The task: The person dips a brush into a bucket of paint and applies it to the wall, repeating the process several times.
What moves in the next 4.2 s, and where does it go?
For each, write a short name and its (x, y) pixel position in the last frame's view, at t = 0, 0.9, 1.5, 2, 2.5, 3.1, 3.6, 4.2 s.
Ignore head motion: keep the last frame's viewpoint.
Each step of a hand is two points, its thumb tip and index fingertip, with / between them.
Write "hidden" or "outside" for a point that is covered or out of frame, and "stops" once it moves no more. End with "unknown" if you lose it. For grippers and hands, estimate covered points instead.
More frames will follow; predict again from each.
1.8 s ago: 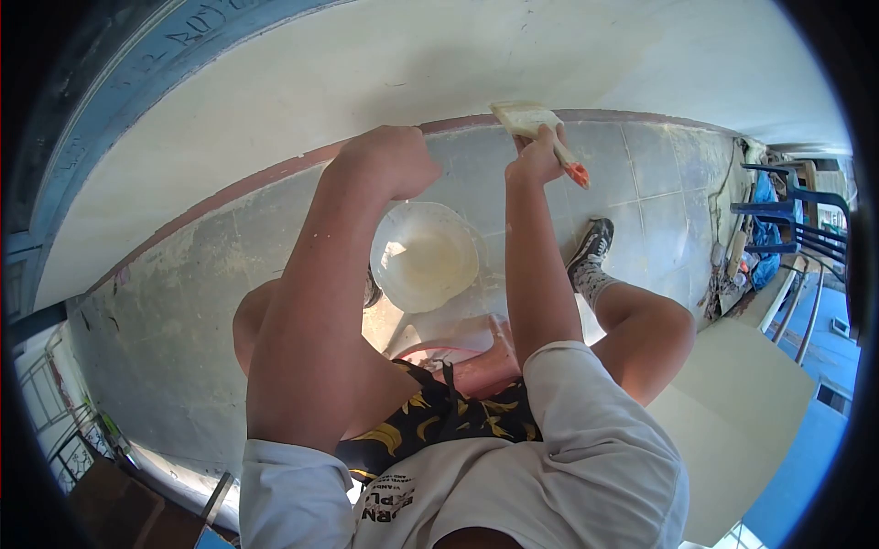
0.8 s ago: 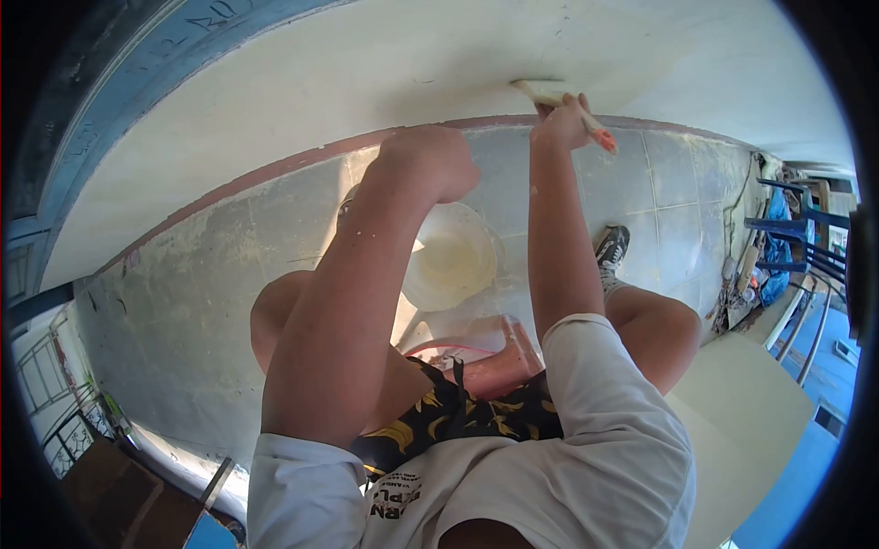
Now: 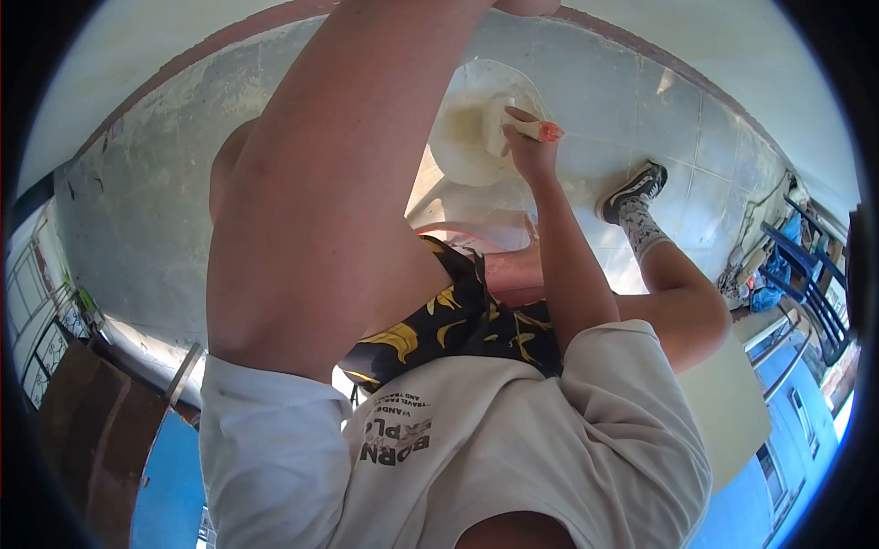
wide paintbrush with orange handle tip: (514, 128) (512, 133) (664, 75) (713, 30) hidden hidden (739, 4) (727, 16)
left hand: (530, 23)/(500, 8) (550, 2)/outside (546, 3)/outside outside outside/(542, 1) outside/(540, 3) (570, 7)/outside (580, 23)/outside
right hand: (503, 129)/(504, 112) (502, 134)/(503, 115) (674, 75)/(681, 72) (723, 27)/(730, 29) unknown

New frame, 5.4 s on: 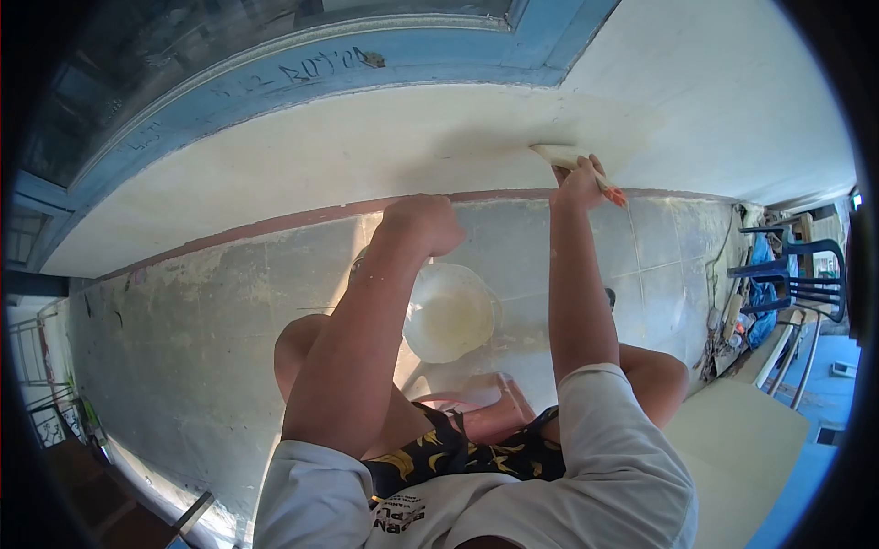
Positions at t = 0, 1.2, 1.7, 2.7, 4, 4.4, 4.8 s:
wide paintbrush with orange handle tip: (578, 165) (532, 346) (522, 340) (475, 315) (452, 329) (453, 326) (467, 324)
left hand: (449, 235)/(432, 229) (465, 261)/(452, 257) (463, 256)/(449, 250) (436, 350)/(420, 346) (431, 361)/(424, 357) (433, 361)/(425, 357) (429, 350)/(428, 349)
right hand: (580, 157)/(590, 155) (544, 345)/(536, 316) (531, 339)/(521, 320) (466, 326)/(473, 312) (445, 335)/(450, 322) (446, 332)/(450, 322) (455, 332)/(459, 320)

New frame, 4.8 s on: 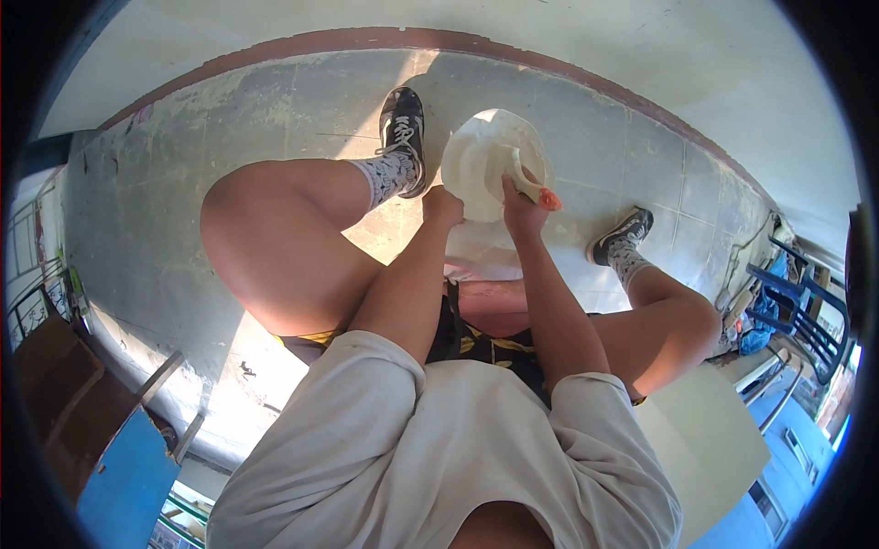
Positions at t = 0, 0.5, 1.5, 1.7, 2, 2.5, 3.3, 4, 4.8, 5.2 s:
wide paintbrush with orange handle tip: (519, 174) (546, 179) (656, 167) (678, 165) (683, 145) (702, 154) (684, 145) (683, 139) (695, 140) (683, 141)
left hand: (459, 201)/(458, 201) (461, 201)/(459, 209) (569, 137)/(558, 100) (581, 149)/(572, 120) (589, 142)/(581, 117) (585, 136)/(576, 115) (583, 132)/(577, 112) stops
right hand: (503, 179)/(510, 168) (532, 179)/(540, 170) (664, 172)/(658, 168) (685, 165)/(680, 168) (689, 144)/(684, 151) (709, 150)/(707, 156) (689, 141)/(687, 150) (689, 133)/(687, 143) (701, 137)/(698, 143) (688, 136)/(685, 145)

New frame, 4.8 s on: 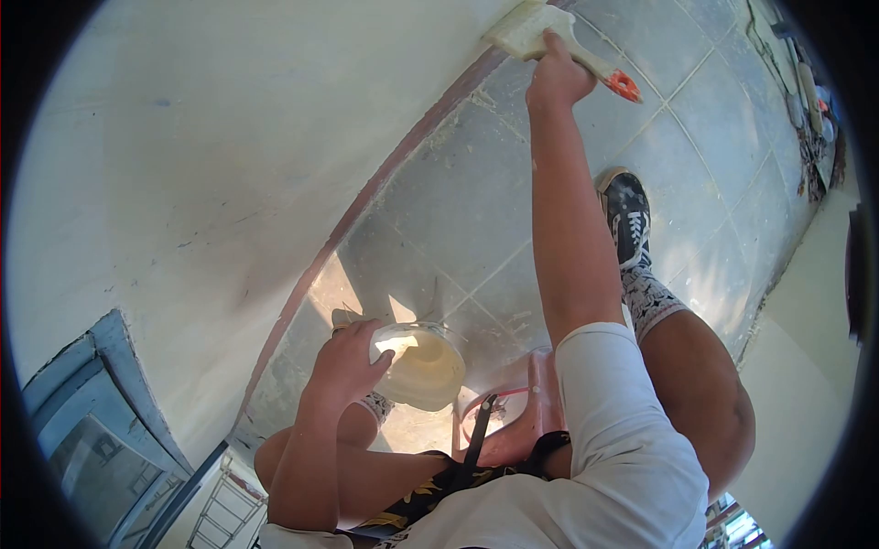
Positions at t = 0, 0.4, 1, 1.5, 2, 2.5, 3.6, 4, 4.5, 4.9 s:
wide paintbrush with orange handle tip: (555, 43) (550, 61) (560, 65) (580, 34) (546, 29) (583, 11) outside outside (471, 80) (137, 233)
right hand: (551, 31)/(564, 36) (543, 50)/(561, 56) (556, 54)/(572, 58) (577, 25)/(597, 25) (550, 18)/(558, 17) (588, 1)/(594, 1) outside outside (455, 79)/(495, 54) (88, 255)/(121, 120)

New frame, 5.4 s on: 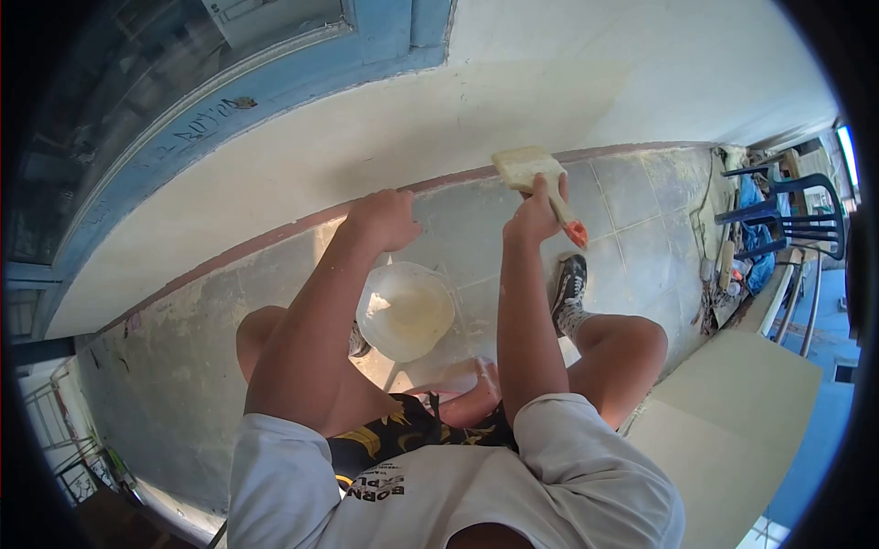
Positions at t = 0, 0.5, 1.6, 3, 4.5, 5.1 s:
wide paintbrush with orange handle tip: (541, 183) (549, 110) (545, 248) (604, 172) (597, 173) (617, 169)
left hand: (414, 227)/(402, 204) (408, 226)/(398, 201) (413, 221)/(400, 194) (444, 231)/(432, 215) (431, 232)/(424, 216) (443, 232)/(431, 218)
right hand: (540, 176)/(559, 172) (537, 100)/(561, 97) (547, 246)/(552, 241) (608, 166)/(611, 171) (601, 169)/(606, 175) (619, 166)/(622, 170)

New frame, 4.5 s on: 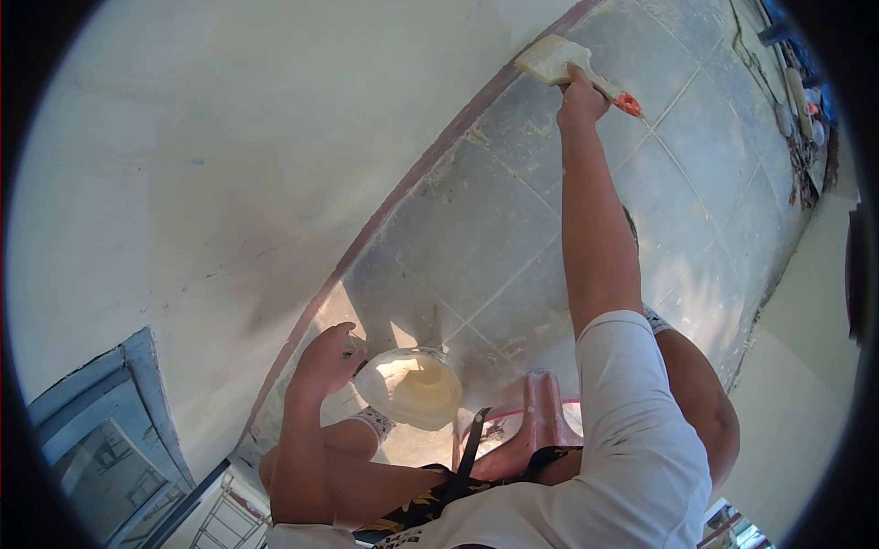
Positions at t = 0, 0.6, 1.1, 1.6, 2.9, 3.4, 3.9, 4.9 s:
wide paintbrush with orange handle tip: (571, 70) (595, 52) (565, 43) (591, 43) outside (616, 3) outside (386, 422)
left hand: (361, 351)/(350, 325) (368, 351)/(355, 328) (369, 351)/(355, 328) (365, 351)/(351, 327) (367, 354)/(354, 329) (370, 354)/(356, 331) (370, 355)/(356, 331) (355, 454)/(347, 431)
right hand: (572, 62)/(587, 65) (595, 47)/(606, 48) (574, 40)/(579, 38) (587, 33)/(600, 30) outside (623, 2)/outside outside (380, 428)/(372, 404)

